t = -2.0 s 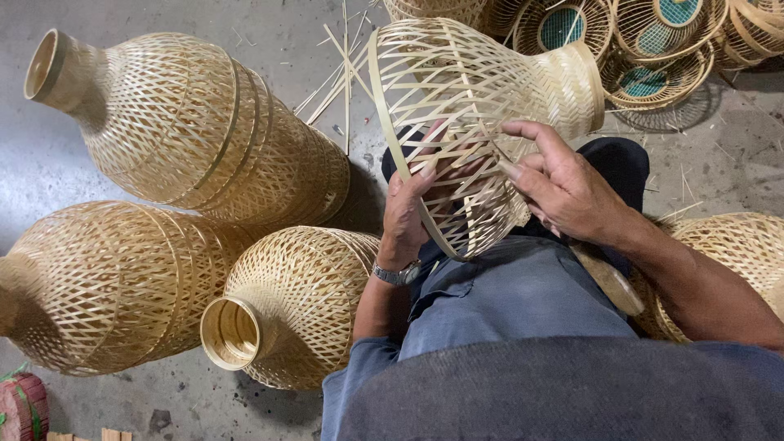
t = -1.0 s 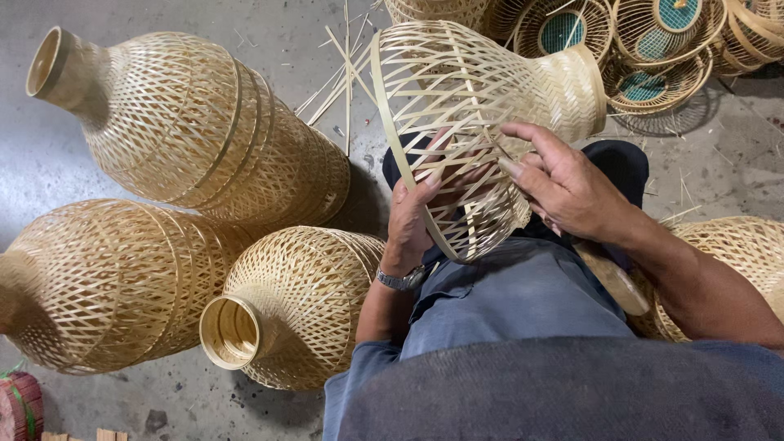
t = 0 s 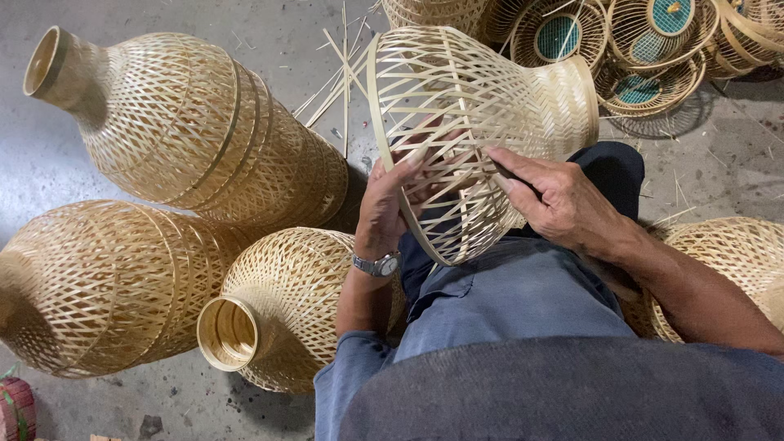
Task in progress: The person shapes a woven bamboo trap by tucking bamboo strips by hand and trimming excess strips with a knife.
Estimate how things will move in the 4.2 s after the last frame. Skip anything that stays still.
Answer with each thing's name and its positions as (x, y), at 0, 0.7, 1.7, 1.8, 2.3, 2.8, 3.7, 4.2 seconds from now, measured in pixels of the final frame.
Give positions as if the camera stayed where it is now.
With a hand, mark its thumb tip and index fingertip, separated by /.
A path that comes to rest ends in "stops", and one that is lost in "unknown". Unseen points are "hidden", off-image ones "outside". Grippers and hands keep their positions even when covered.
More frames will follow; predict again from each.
open-weave bamboo trap: (475, 130) (460, 103) (458, 81) (459, 80) (455, 86) (452, 80) (443, 62) (458, 72)
wooden-handled knife: (576, 235) (566, 243) (579, 233) (578, 233) (591, 218) (572, 220) (581, 220) (586, 215)
left hand: (414, 158)/(422, 125) (433, 170)/(439, 123) (456, 166)/(456, 123) (457, 167)/(458, 124) (435, 160)/(434, 115) (447, 164)/(445, 119) (461, 167)/(464, 139) (468, 164)/(465, 124)
right hand: (507, 189)/(491, 148) (500, 178)/(490, 128) (514, 157)/(497, 128) (515, 158)/(502, 125) (555, 137)/(539, 104) (510, 150)/(497, 113) (512, 149)/(498, 119) (528, 139)/(509, 115)

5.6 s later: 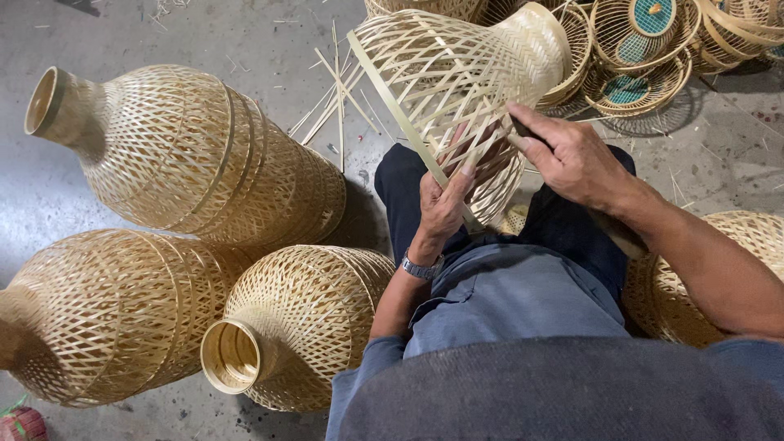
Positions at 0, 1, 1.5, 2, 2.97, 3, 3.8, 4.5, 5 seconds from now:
open-weave bamboo trap: (458, 96) (471, 112) (466, 107) (490, 100) (493, 109) (493, 109) (483, 100) (500, 76) (499, 83)
wooden-handled knife: (588, 206) (731, 88) (655, 106) (651, 90) (642, 100) (642, 100) (642, 103) (676, 70) (690, 74)
left hand: (470, 165)/(466, 126) (419, 164)/(425, 121) (378, 162)/(400, 118) (379, 139)/(413, 108) (398, 149)/(440, 117) (399, 149)/(438, 118) (375, 139)/(414, 109) (378, 112)/(399, 99) (393, 100)/(409, 95)
right hand: (518, 143)/(515, 111) (642, 1)/outside (588, 49)/(599, 43) (600, 18)/(606, 29) (592, 32)/(617, 33) (593, 32)/(617, 33) (598, 36)/(606, 32) (632, 54)/(635, 36) (667, 58)/(673, 49)

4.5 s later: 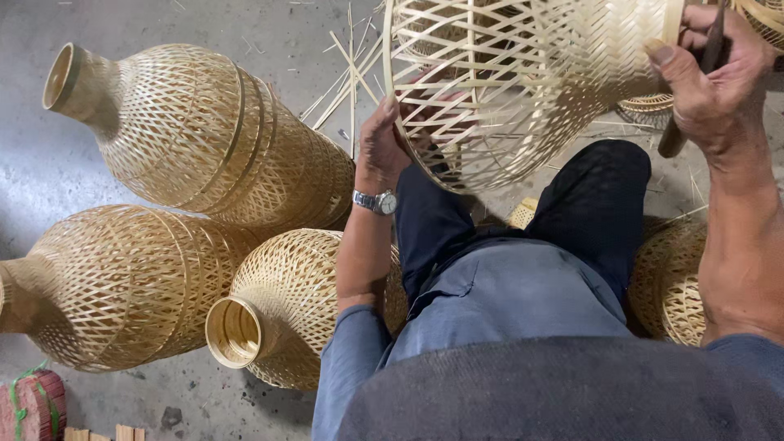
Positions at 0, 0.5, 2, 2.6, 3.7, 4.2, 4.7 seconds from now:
open-weave bamboo trap: (517, 71) (516, 79) (444, 58) (444, 55) (426, 56) (437, 60) (427, 61)
wooden-handled knife: (703, 71) (718, 76) (574, 211) (581, 203) (567, 204) (581, 207) (578, 203)
left hand: (390, 103)/(412, 91) (406, 92)/(423, 87) (460, 139)/(452, 97) (459, 140)/(450, 100) (465, 146)/(455, 106) (449, 146)/(439, 109) (457, 148)/(448, 109)
right hand: (657, 52)/(662, 33) (695, 59)/(702, 49) (515, 132)/(513, 88) (522, 140)/(520, 103) (510, 131)/(502, 92) (515, 142)/(505, 98) (511, 137)/(498, 107)

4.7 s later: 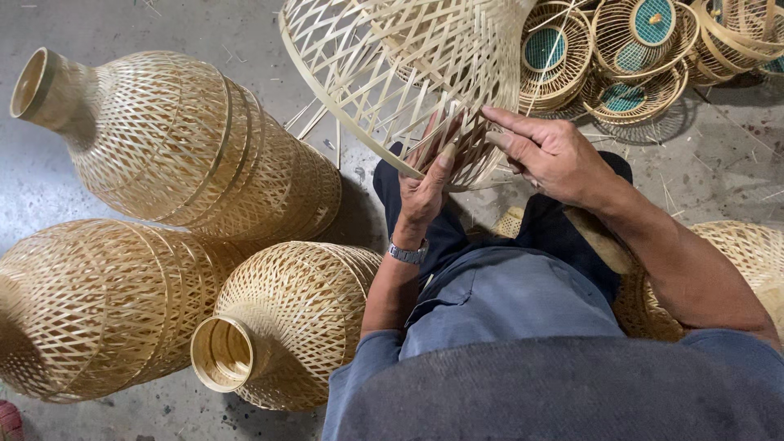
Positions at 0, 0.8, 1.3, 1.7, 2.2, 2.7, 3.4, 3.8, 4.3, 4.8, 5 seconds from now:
open-weave bamboo trap: (416, 67) (417, 69) (432, 73) (430, 72) (431, 71) (419, 73) (387, 60) (368, 66) (422, 82) (433, 84) (440, 83)
wooden-handled knife: (566, 206) (559, 195) (546, 172) (546, 166) (548, 158) (537, 156) (560, 197) (537, 199) (556, 161) (532, 147) (534, 146)
left hand: (447, 154)/(438, 115) (445, 156)/(438, 121) (441, 148)/(432, 113) (437, 148)/(428, 113) (414, 151)/(409, 117) (431, 158)/(426, 122) (443, 163)/(434, 130) (453, 164)/(444, 137) (406, 157)/(403, 122) (409, 165)/(414, 123) (407, 164)/(415, 124)
right hand: (501, 142)/(486, 113) (496, 127)/(484, 99) (493, 127)/(488, 88) (500, 118)/(493, 79) (491, 147)/(488, 86) (489, 146)/(473, 91) (489, 130)/(474, 84) (474, 129)/(466, 95) (502, 137)/(487, 93) (465, 160)/(453, 121) (463, 167)/(454, 124)

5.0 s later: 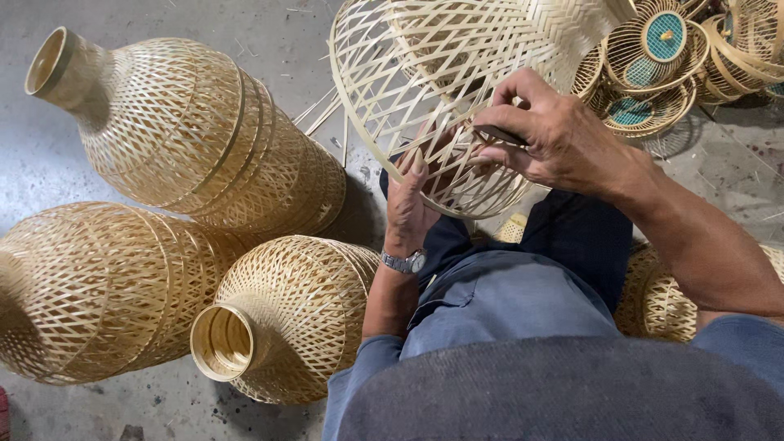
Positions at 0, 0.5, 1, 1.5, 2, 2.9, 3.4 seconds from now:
open-weave bamboo trap: (461, 83) (464, 82) (458, 81) (484, 87) (494, 87) (503, 92) (483, 90)
wooden-handled knife: (551, 149) (575, 148) (584, 160) (560, 161) (619, 139) (658, 102) (746, 89)
left hand: (423, 162)/(432, 124) (419, 162)/(428, 122) (414, 157)/(426, 122) (412, 162)/(436, 126) (400, 147)/(428, 125) (406, 149)/(435, 123) (399, 142)/(421, 121)
right hand: (479, 167)/(474, 124) (491, 165)/(485, 111) (517, 148)/(521, 106) (492, 157)/(484, 140) (547, 119)/(545, 63) (536, 117)/(495, 103) (585, 44)/(592, 11)

